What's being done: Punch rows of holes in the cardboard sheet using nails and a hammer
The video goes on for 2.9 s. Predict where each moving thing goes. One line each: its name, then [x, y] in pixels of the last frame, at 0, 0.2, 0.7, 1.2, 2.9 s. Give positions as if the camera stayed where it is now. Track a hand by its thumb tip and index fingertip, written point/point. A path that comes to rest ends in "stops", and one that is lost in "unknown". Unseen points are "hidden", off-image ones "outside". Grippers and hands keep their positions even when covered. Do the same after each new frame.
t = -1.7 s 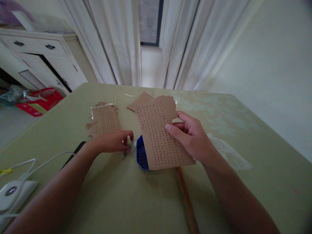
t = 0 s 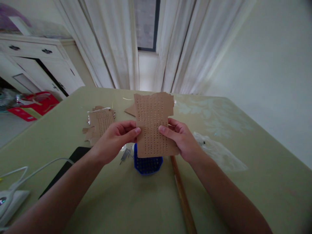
perforated cardboard sheet: [101, 124] [101, 124] [104, 125] hidden [108, 126]
left hand: [142, 130]/[142, 132] [139, 128]/[142, 130] [108, 129]/[92, 129] unknown
right hand: [157, 128]/[157, 125] [161, 125]/[160, 126] [164, 123]/[163, 126] [163, 124]/[161, 126] [161, 127]/[161, 125]

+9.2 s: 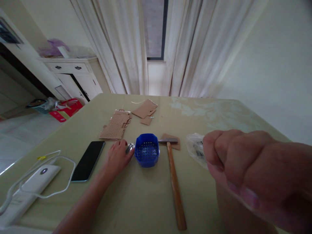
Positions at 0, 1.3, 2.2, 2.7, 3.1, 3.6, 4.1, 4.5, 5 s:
red and brown cardboard sheet with hang tab: [145, 109] [145, 109] [145, 110] [143, 112] [138, 86] [165, 122] [152, 120] [149, 145] [147, 142]
left hand: [132, 147]/[128, 147] [132, 136]/[130, 136] [142, 118]/[142, 120] [146, 122]/[145, 122] [125, 94]/[127, 89] [141, 112]/[144, 105] [137, 111]/[137, 110] [145, 127]/[143, 130] [142, 126]/[139, 128]

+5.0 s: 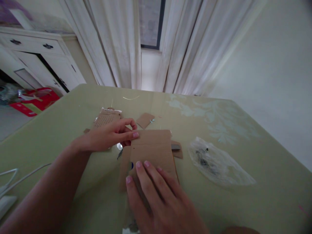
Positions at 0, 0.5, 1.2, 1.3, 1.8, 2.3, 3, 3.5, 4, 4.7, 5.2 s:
red and brown cardboard sheet with hang tab: [151, 162] [166, 150] [170, 151] [172, 144] [173, 140] [171, 142] [171, 142] [172, 149] [173, 154] [168, 154] [169, 156]
left hand: [141, 135]/[135, 135] [145, 123]/[143, 120] [150, 133]/[147, 127] [151, 128]/[146, 123] [158, 129]/[156, 122] [156, 127]/[155, 131] [147, 129]/[150, 128] [150, 126]/[142, 146] [153, 125]/[148, 136] [141, 121]/[142, 145] unknown
right hand: [137, 200]/[130, 178] [170, 136]/[168, 127] [177, 128]/[171, 121] [178, 125]/[176, 119] [177, 126]/[180, 121] [175, 126]/[176, 120] [174, 128]/[176, 123] [174, 137]/[171, 129] [175, 138]/[171, 131] [170, 140]/[168, 133] [171, 139]/[169, 135]

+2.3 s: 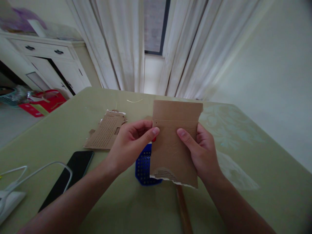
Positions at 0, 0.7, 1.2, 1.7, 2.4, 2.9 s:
red and brown cardboard sheet with hang tab: [175, 143] [174, 143] [175, 149] [176, 154] [171, 154] [172, 157]
left hand: [161, 129]/[159, 133] [151, 131]/[154, 129] [155, 127]/[147, 146] [158, 126]/[153, 137] [147, 123]/[147, 146] unknown
right hand: [178, 128]/[179, 122] [177, 130]/[179, 125] [177, 138]/[174, 131] [179, 139]/[174, 133] [174, 141]/[172, 134] [174, 140]/[172, 137]

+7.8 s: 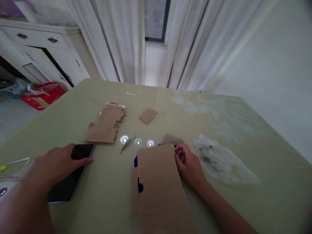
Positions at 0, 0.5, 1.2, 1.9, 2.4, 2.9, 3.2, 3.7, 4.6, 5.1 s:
red and brown cardboard sheet with hang tab: [160, 185] [160, 185] [160, 185] [160, 185] [160, 185] [165, 189] [165, 190] stops
hammer with wooden handle: [172, 144] [172, 144] [172, 144] [179, 161] [201, 204] hidden hidden [211, 193] [198, 194] [195, 190]
small steel nail: hidden hidden hidden [124, 147] [132, 147] [142, 154] [140, 153] [138, 152] [133, 148] [136, 152]
right hand: [173, 152]/[174, 152] [173, 152]/[174, 150] [173, 151]/[174, 149] [171, 158]/[174, 149] [177, 151]/[179, 143] [184, 149]/[174, 148] [173, 153]/[168, 158] [164, 153]/[173, 146] [161, 158]/[168, 147] [162, 156]/[168, 147]

